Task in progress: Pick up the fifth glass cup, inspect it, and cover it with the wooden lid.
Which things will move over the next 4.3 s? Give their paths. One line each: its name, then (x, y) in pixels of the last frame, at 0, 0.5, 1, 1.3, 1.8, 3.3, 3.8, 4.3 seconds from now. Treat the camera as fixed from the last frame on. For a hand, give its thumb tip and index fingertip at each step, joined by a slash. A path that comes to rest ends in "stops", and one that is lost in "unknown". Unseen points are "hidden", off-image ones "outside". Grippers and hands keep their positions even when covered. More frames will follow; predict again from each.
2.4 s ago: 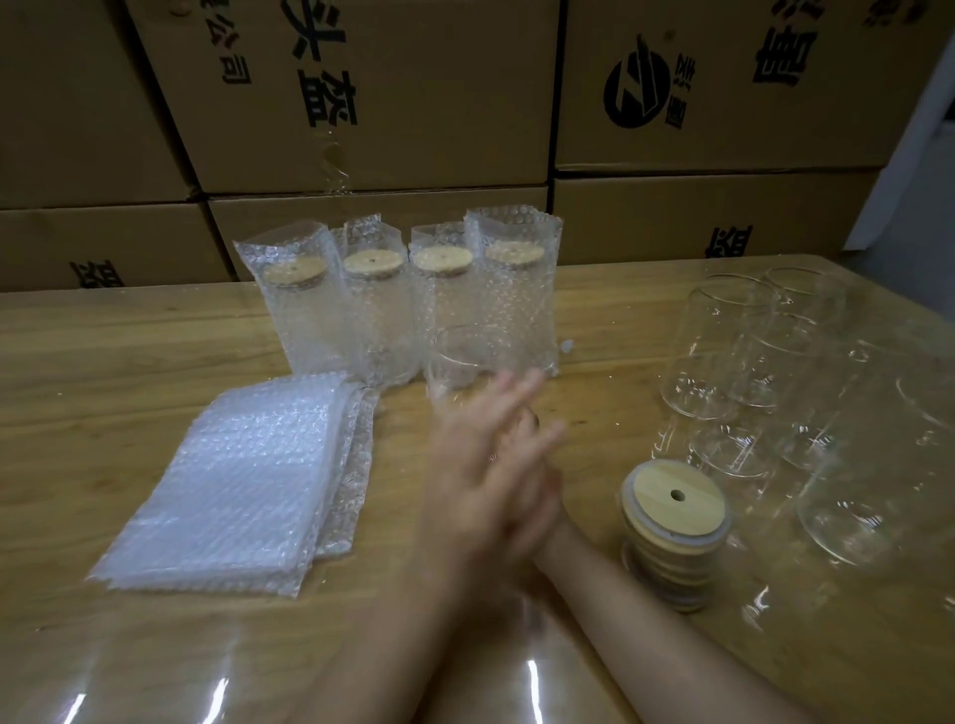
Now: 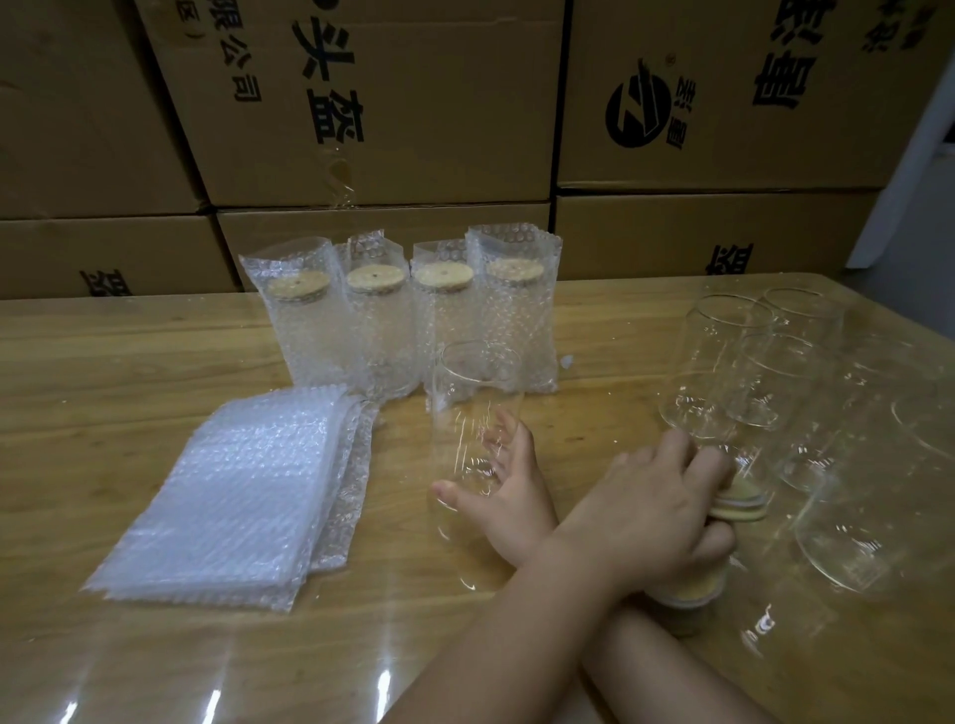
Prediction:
round wooden lid: (728, 490) (694, 459) (474, 330) (453, 353) (474, 363) (460, 368) stops
stack of wooden lids: (689, 567) (686, 558) (653, 533) stops
left hand: (720, 513)/(711, 460) (701, 474)/(689, 447) (480, 325)/(466, 284) (446, 329)/(439, 314) (477, 357)/(486, 339) (486, 386)/(467, 337) (423, 388)/(480, 400) (401, 414)/(410, 429)

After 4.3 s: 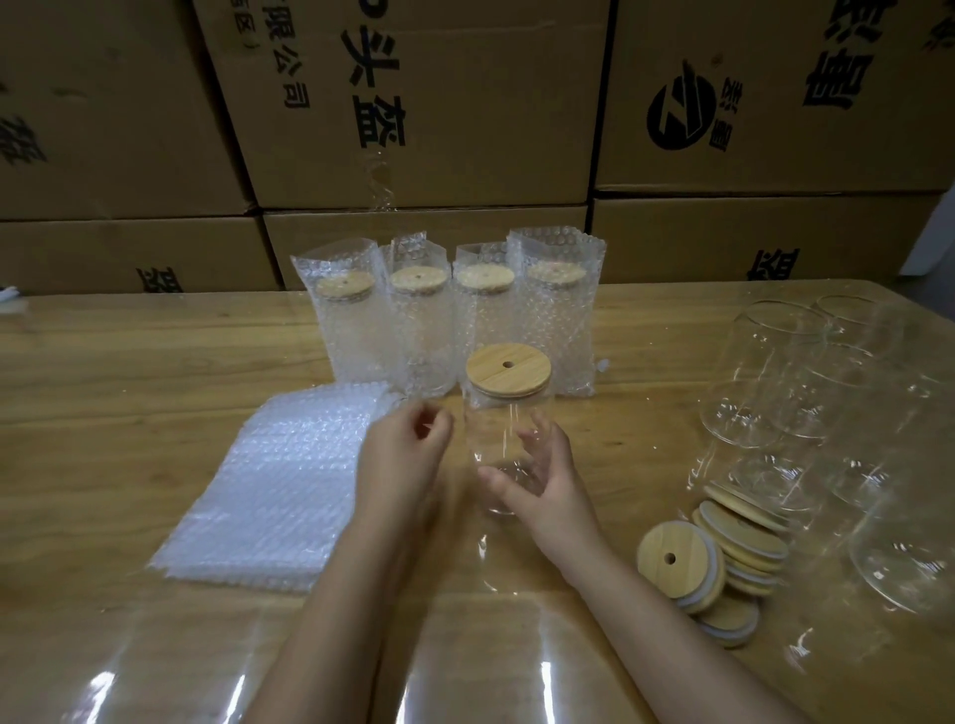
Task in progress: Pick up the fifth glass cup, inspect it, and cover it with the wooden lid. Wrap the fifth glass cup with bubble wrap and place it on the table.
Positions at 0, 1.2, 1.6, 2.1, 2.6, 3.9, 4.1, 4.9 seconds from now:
round wooden lid: (507, 367) (478, 354) stops
bubble wrap bag: (284, 481) (320, 358) (378, 384) (416, 383) (436, 381) (442, 370) (448, 376) (452, 373)
left hand: (442, 412)/(451, 427) (326, 324)/(365, 309) (338, 302)/(353, 259) (458, 339)/(430, 363) (438, 348)/(435, 338) (407, 345)/(399, 276) (406, 346)/(423, 270) (430, 345)/(409, 236)
right hand: (476, 476)/(526, 411) (454, 386)/(483, 305) (424, 357)/(428, 378) (434, 349)/(485, 365) (423, 371)/(467, 378) (469, 330)/(503, 361) (488, 329)/(513, 357) (510, 333)/(510, 336)

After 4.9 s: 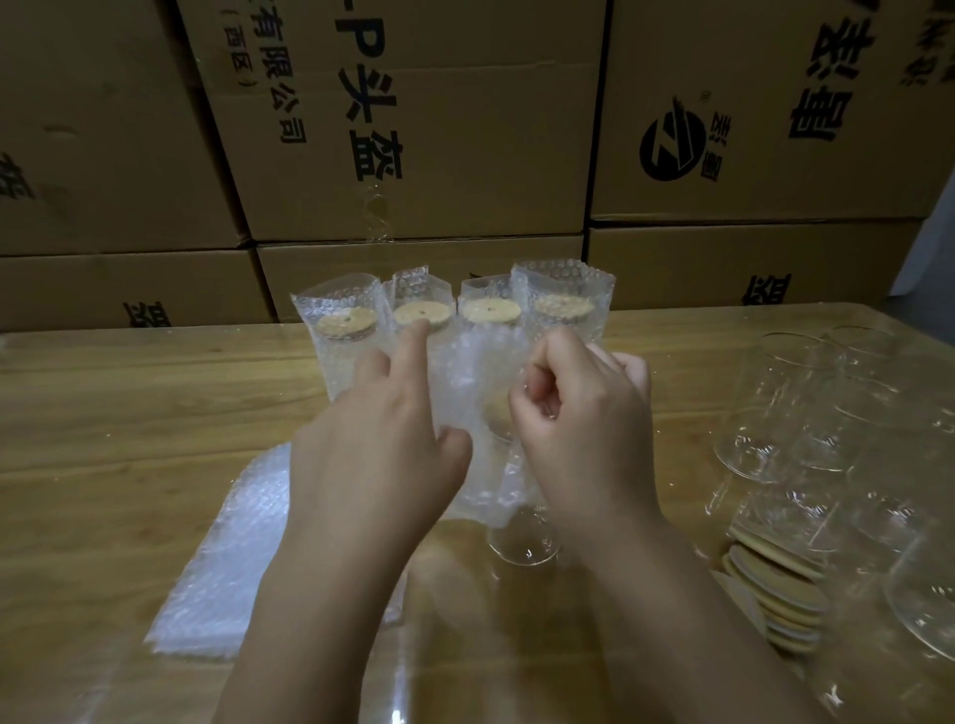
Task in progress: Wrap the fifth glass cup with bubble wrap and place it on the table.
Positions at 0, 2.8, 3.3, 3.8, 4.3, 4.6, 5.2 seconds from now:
clear glass cup: (522, 490) (522, 490) (522, 490) (522, 490) (522, 490) (526, 486) (558, 364)
round wooden lid: (510, 411) (510, 411) (510, 411) (510, 411) (510, 411) (529, 414) (628, 316)
bubble wrap bag: (475, 425) hidden (655, 383) (586, 336) (445, 441) (448, 446) (431, 412)

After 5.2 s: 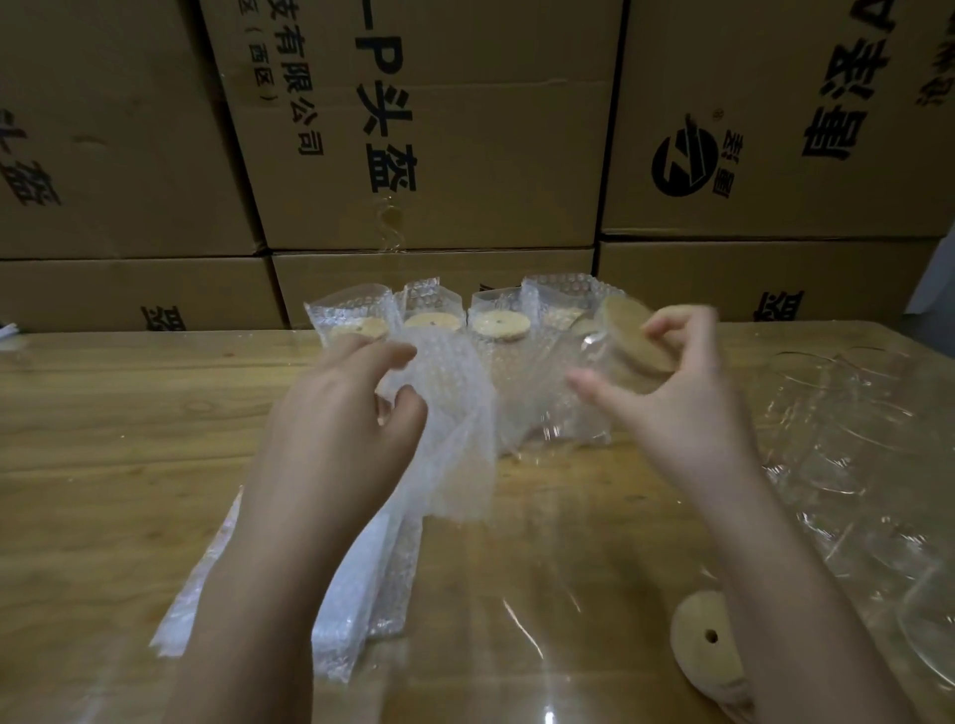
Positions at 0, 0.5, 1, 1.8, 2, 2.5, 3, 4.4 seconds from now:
clear glass cup: (567, 381) (561, 325) (596, 335) (556, 464) (546, 494) (544, 513) (544, 513) (516, 506)
round wooden lid: (637, 334) (694, 284) (700, 277) (573, 375) (552, 404) (548, 437) (548, 437) (516, 434)
bubble wrap bag: (440, 425) (466, 420) (497, 413) (546, 488) (542, 501) (539, 502) (540, 499) (517, 491)
left hand: (410, 383)/(419, 342) (431, 395)/(447, 358) (467, 386)/(490, 312) (509, 391)/(505, 359) (497, 394)/(494, 367) (482, 396)/(499, 389) (488, 438)/(484, 438) (436, 409)/(442, 404)
right hand: (561, 369)/(640, 325) (659, 292)/(667, 269) (613, 325)/(716, 257) (519, 445)/(566, 372) (505, 465)/(548, 399) (586, 397)/(563, 402) (617, 404)/(605, 414) (597, 394)/(601, 389)

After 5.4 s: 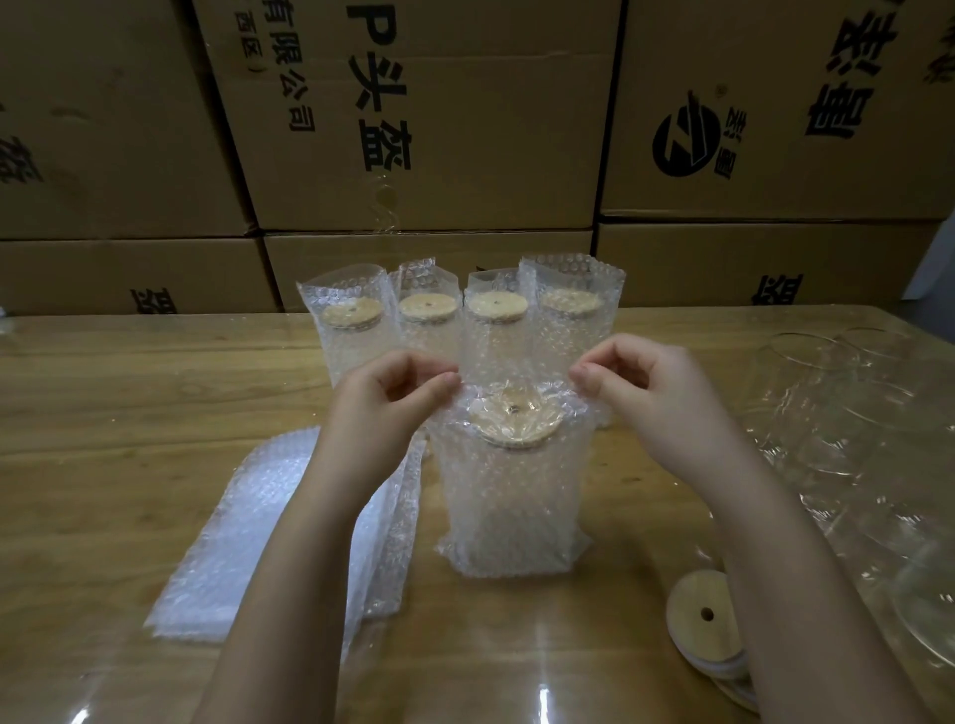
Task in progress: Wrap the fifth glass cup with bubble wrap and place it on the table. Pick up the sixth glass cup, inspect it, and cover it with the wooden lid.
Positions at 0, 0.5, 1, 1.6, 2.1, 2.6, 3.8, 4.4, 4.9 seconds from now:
clear glass cup: (515, 485) (515, 487) (515, 477) (506, 469) (516, 460) (518, 459) (637, 352) (635, 359) (639, 361)
round wooden lid: (515, 413) (515, 416) (517, 403) (507, 400) (519, 387) (522, 383) (646, 296) stops
bubble wrap bag: (515, 478) (515, 470) (515, 465) (505, 455) (515, 445) (519, 441) (643, 339) stops
left hand: (455, 380)/(459, 370) (476, 400)/(460, 346) (453, 386)/(443, 388) (423, 367)/(429, 381) (427, 457)/(446, 468) (443, 460)/(465, 446) (461, 479)/(461, 456) stops
right hand: (569, 366)/(569, 382) (584, 364)/(577, 343) (575, 381)/(574, 389) (543, 441)/(548, 343) (498, 467)/(533, 373) (478, 457)/(528, 382) (605, 327)/(674, 293) (603, 330)/(677, 300) (614, 343)/(690, 307)

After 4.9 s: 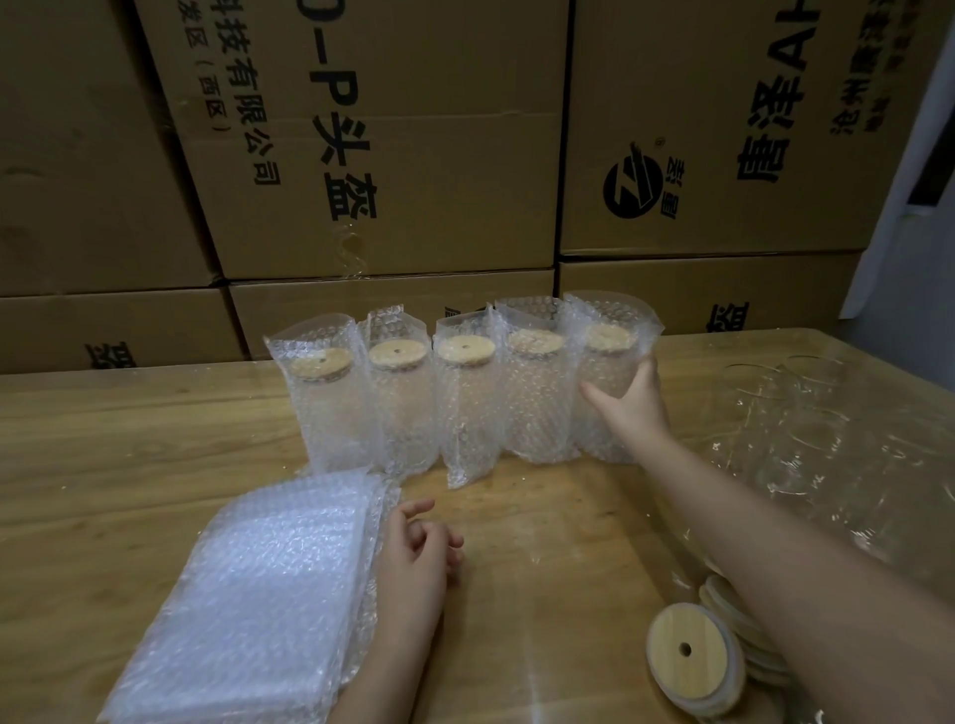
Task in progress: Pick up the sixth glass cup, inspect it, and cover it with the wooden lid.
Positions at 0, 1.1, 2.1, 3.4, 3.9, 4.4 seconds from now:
clear glass cup: (776, 482) (776, 482) (643, 444) (478, 514) (477, 510) (492, 521)
left hand: (437, 529)/(437, 503) (433, 530)/(440, 515) (452, 532)/(475, 532) (407, 486)/(418, 479) (402, 488)/(416, 484) (440, 499)/(402, 473)
right hand: (580, 379)/(648, 342) (620, 440)/(621, 433) (643, 391)/(619, 344) (555, 488)/(541, 468) (551, 490)/(535, 463) (560, 486)/(544, 460)

